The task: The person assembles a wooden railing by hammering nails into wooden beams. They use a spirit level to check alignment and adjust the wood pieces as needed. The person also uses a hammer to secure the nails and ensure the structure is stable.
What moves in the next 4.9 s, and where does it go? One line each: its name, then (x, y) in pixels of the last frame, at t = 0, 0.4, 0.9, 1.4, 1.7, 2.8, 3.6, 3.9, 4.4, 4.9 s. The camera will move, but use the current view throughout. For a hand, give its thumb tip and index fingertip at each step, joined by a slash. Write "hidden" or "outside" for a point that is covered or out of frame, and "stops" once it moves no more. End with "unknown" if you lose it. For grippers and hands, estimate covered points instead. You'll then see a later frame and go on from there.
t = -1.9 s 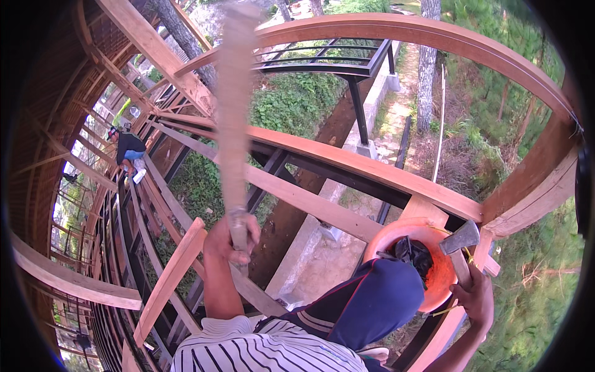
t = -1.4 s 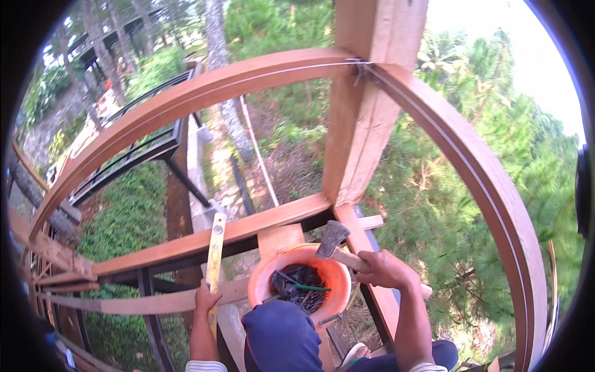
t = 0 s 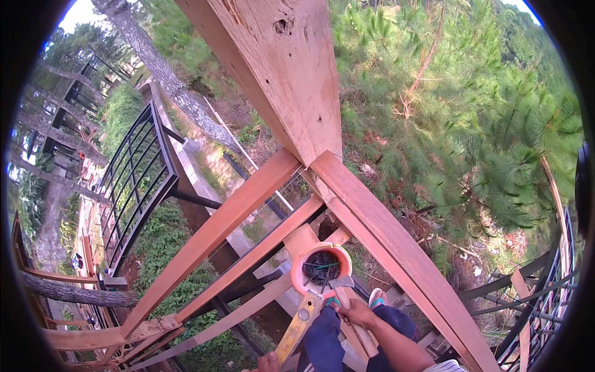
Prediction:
yellow spirit level: (284, 352) (210, 350) outside outside (251, 332) (264, 233) (263, 228) (261, 225) (267, 228) (264, 224)
wooden-handled hatchet hammer: (354, 316) (332, 354) (318, 353) (306, 340) (299, 318) (315, 299) (322, 289) (324, 284) (319, 276) (319, 279)
left hand: (270, 350)/(272, 353) (209, 345)/(231, 345) outside outside (255, 346)/(258, 313) (259, 248)/(268, 226) (265, 237)/(254, 233) (262, 237)/(253, 232) (267, 243)/(257, 235) (257, 223)/(256, 214)
right hand: (335, 310)/(341, 312) (310, 340)/(317, 343) (302, 338)/(309, 333) (289, 325)/(293, 323) (291, 297)/(296, 296) (308, 290)/(315, 293) (314, 291)/(323, 288) (316, 292)/(328, 282) (310, 266)/(321, 263) (272, 212)/(271, 213)

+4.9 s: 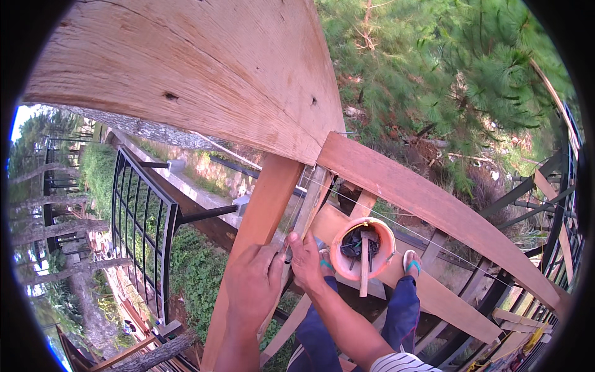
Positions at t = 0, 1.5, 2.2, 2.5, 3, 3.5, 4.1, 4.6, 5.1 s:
yellow spirit level: (289, 251) (311, 212) (305, 219) (304, 225) (290, 265) (317, 297) (375, 305) (439, 287) (436, 274)
left hand: (282, 260)/(276, 249) (299, 183)/(298, 178) (301, 178)/(297, 176) (302, 177)/(296, 177) (305, 180)/(302, 179) (295, 253)/(288, 236) (370, 307)/(369, 299) (403, 293)/(398, 268) (337, 312)/(335, 294)
right hand: (292, 231)/(290, 229) (292, 236)/(291, 222) (297, 231)/(292, 222) (297, 229)/(292, 221) (297, 235)/(295, 228) (319, 268)/(314, 264) (376, 303)/(363, 303) (421, 299)/(427, 286) (421, 284)/(432, 283)

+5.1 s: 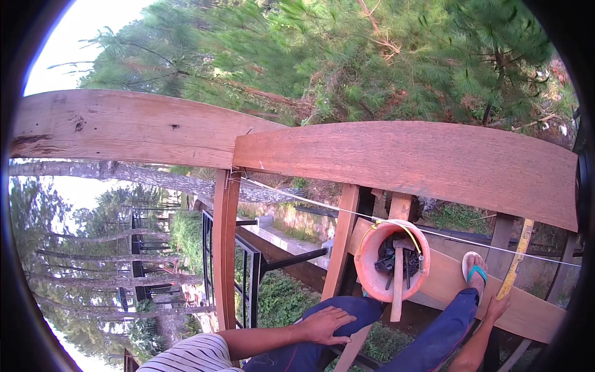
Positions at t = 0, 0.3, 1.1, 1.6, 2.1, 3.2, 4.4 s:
wooden-handled hatchet hammer: (398, 279) (398, 279) (399, 275) (376, 291) hidden (282, 224) (284, 217)
left hand: (348, 339)/(352, 317) (342, 334)/(347, 313) (340, 337)/(343, 319) (317, 317)/(311, 273) (390, 157)/(347, 152) (349, 161)/(354, 136) (338, 178)/(334, 156)
right hand: (497, 295)/(511, 290) (491, 294)/(503, 290) (391, 281)/(400, 264) (365, 275)/(377, 267) (283, 216)/(292, 207) (270, 223)/(282, 206) (271, 215)/(283, 203)

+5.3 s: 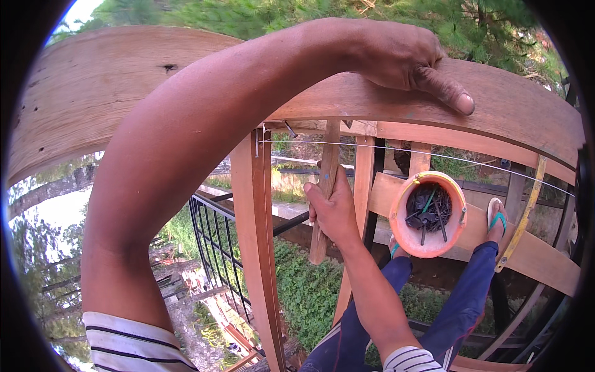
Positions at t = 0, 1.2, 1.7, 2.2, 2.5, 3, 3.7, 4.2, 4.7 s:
wooden-handled hatchet hammer: (326, 184) (370, 212) (472, 232) (464, 213) (492, 249) (536, 307) hidden hidden (513, 257)
orange bucket of nails: (428, 214) (428, 214) (428, 214) (427, 213) (460, 226) (544, 271) stops
left hand: (469, 125)/(419, 99) (448, 118)/(409, 56) (410, 228)/(384, 208) (395, 227)/(395, 223) (416, 225)/(414, 221) (538, 258)/(539, 242) (529, 195)/(530, 190) (345, 104)/(373, 72) (381, 132)/(395, 123)
right hand: (307, 186)/(319, 172) (358, 212)/(365, 204) (462, 227)/(473, 216) (454, 214)/(466, 209) (488, 240)/(495, 234) (541, 296)/(540, 300) (547, 251)/(550, 252) (545, 243)/(549, 242) (513, 265)/(515, 239)

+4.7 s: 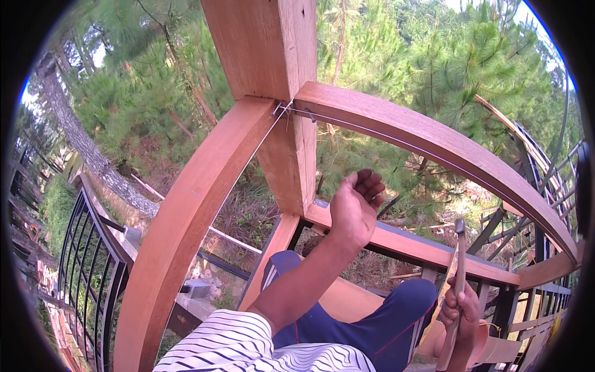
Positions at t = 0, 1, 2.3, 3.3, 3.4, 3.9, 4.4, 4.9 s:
wooden-handled hatchet hammer: (457, 293) hidden (324, 251) (315, 205) (314, 202) (327, 208) (319, 187) (300, 203)
left hand: (358, 169)/(372, 165) (433, 143)/(444, 124) (431, 145)/(444, 126) (395, 106)/(351, 109) (396, 108)/(350, 111) (388, 115)/(353, 120) (393, 113)/(357, 117) (397, 105)/(364, 111)
right hand: (461, 295)/(453, 282) (329, 183)/(317, 175) (319, 215)/(316, 213) (317, 203)/(308, 189) (316, 196)/(307, 183) (311, 186)/(308, 180) (322, 194)/(306, 190) (318, 176)/(298, 182)

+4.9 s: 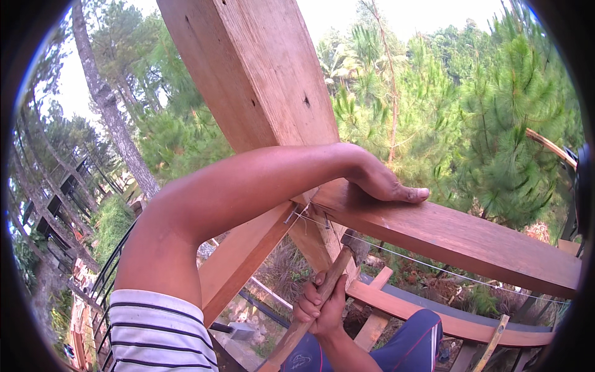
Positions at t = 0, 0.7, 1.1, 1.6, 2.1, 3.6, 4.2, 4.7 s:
wooden-handled hatchet hammer: (321, 296) (352, 289) (332, 270) (349, 306) (345, 258) (344, 296) (354, 296) (358, 306)
left hand: (429, 196)/(400, 196) (425, 207)/(393, 203) (428, 208)/(393, 204) (429, 209)/(394, 202) (427, 208)/(395, 202) (388, 227)/(414, 202) (399, 225)/(400, 213) (399, 226)/(400, 216)
right hand: (345, 269)/(319, 278) (347, 279)/(345, 268) (329, 278)/(337, 269) (338, 301)/(339, 281) (336, 276)/(345, 267) (339, 293)/(342, 276) stops

